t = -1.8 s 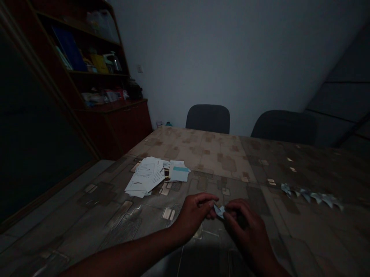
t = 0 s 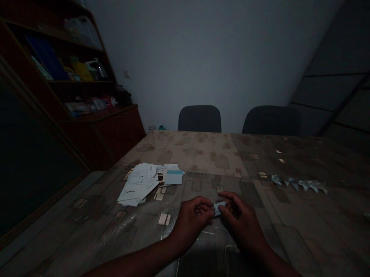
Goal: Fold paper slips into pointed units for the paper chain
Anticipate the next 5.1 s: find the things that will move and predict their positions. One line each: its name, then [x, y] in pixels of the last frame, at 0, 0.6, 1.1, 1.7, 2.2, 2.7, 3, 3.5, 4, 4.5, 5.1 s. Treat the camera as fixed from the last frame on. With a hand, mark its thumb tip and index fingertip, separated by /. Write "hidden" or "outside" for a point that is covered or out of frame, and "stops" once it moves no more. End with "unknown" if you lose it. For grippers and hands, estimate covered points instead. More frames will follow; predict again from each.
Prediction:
small folded white paper slip: [219, 208] [219, 207] [219, 208] [219, 210] [214, 202] [214, 204] [215, 202] [213, 202] [214, 206] stops
left hand: [215, 212]/[213, 210] [214, 212]/[214, 209] [215, 210]/[217, 204] [214, 217]/[214, 209] [212, 214]/[213, 205] [213, 215]/[217, 201] [213, 208]/[214, 203] [211, 206]/[213, 201] [212, 203]/[214, 203] [212, 203]/[215, 204] [213, 204]/[216, 206]
right hand: [221, 206]/[219, 198] [222, 204]/[221, 199] [224, 201]/[224, 195] [223, 201]/[224, 204] [219, 209]/[218, 203] [220, 208]/[219, 204] [220, 208]/[219, 203] [219, 209]/[215, 207] [219, 213]/[218, 211] [219, 213]/[219, 216] [218, 217]/[218, 216]

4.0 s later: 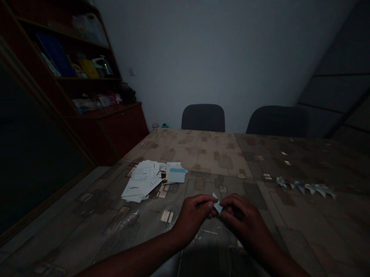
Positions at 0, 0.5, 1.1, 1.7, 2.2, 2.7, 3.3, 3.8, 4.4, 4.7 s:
left hand: [215, 203]/[217, 203] [216, 203]/[218, 204] [216, 204]/[219, 206] [217, 205]/[219, 206] [217, 204]/[219, 207] [218, 205]/[219, 207] [220, 215]/[220, 210] [213, 217]/[218, 207] [219, 211]/[218, 207] [220, 209]/[219, 204]
right hand: [222, 213]/[221, 211] [222, 213]/[222, 216] [221, 217]/[221, 216] [223, 210]/[222, 217] [222, 218]/[221, 215] [223, 212]/[222, 219] [226, 212]/[222, 218] [223, 214]/[218, 213] [227, 213]/[220, 212] [228, 215]/[222, 211]

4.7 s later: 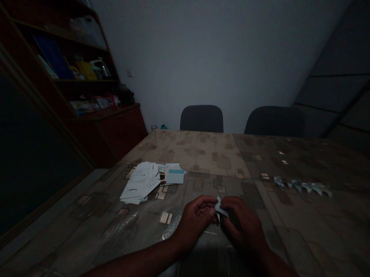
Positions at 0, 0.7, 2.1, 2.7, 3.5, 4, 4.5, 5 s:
small folded white paper slip: [220, 208] [221, 214] [221, 212] [220, 213] [220, 213] [222, 215] [222, 217] [221, 214]
left hand: [219, 210]/[218, 205] [222, 216]/[219, 208] [223, 226]/[220, 208] [219, 222]/[219, 207] [219, 222]/[220, 206] [220, 221]/[222, 209] [219, 221]/[224, 213] [217, 218]/[222, 212]
right hand: [227, 215]/[221, 212] [226, 216]/[219, 215] [229, 218]/[222, 218] [222, 218]/[220, 216] [229, 218]/[224, 218] [233, 219]/[226, 220] [232, 219]/[224, 220] [223, 218]/[220, 214]

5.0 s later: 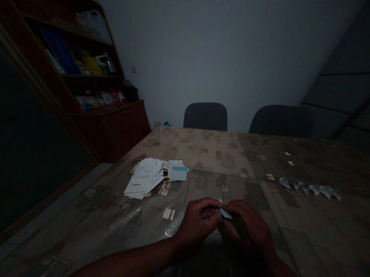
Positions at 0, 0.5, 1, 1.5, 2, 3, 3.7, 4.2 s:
left hand: [221, 217]/[225, 211] [219, 218]/[223, 209] [223, 212]/[217, 211] [225, 209]/[216, 212] [224, 208]/[221, 212] [221, 211]/[219, 215] [222, 208]/[216, 213] [223, 215]/[217, 213]
right hand: [227, 217]/[224, 213] [227, 216]/[223, 217] [235, 207]/[227, 206] [228, 209]/[225, 210] [228, 211]/[227, 218] [229, 209]/[223, 213] [223, 213]/[224, 215] [223, 211]/[225, 215]

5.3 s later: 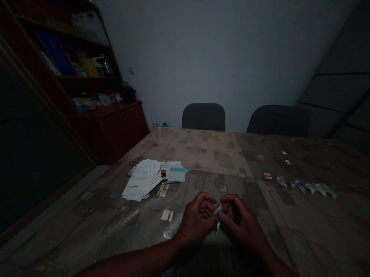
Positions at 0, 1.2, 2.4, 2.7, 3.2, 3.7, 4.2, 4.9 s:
left hand: [221, 217]/[215, 206] [226, 212]/[216, 218] [218, 213]/[218, 219] [217, 214]/[219, 216] [219, 214]/[218, 209] [220, 210]/[215, 210] [223, 211]/[217, 213] [226, 217]/[217, 216]
right hand: [220, 213]/[221, 206] [221, 209]/[221, 210] [222, 210]/[222, 217] [223, 209]/[223, 214] [225, 206]/[227, 211] [223, 209]/[225, 215] stops

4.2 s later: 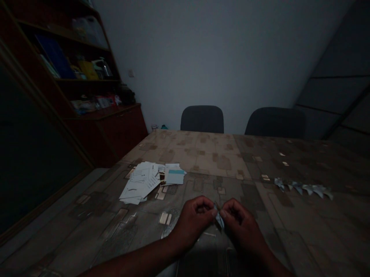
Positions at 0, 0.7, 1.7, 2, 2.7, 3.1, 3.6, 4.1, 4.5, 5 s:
small folded white paper slip: [219, 219] [219, 219] [222, 226] [224, 228] [223, 225] [222, 225] [223, 226] [223, 227] [223, 229] [223, 230]
left hand: [221, 214]/[215, 215] [224, 219]/[215, 218] [220, 238]/[221, 238] [220, 246]/[220, 248] [221, 248]/[227, 241] [220, 248]/[226, 242] [220, 249]/[227, 242] [220, 253]/[226, 244] stops
right hand: [220, 211]/[225, 219] [221, 210]/[223, 218] [222, 218]/[225, 220] [222, 216]/[226, 216] [221, 212]/[224, 214] [227, 219]/[227, 218] [223, 211]/[224, 213] [222, 211]/[225, 214] [228, 225]/[226, 217] [223, 217]/[225, 217]

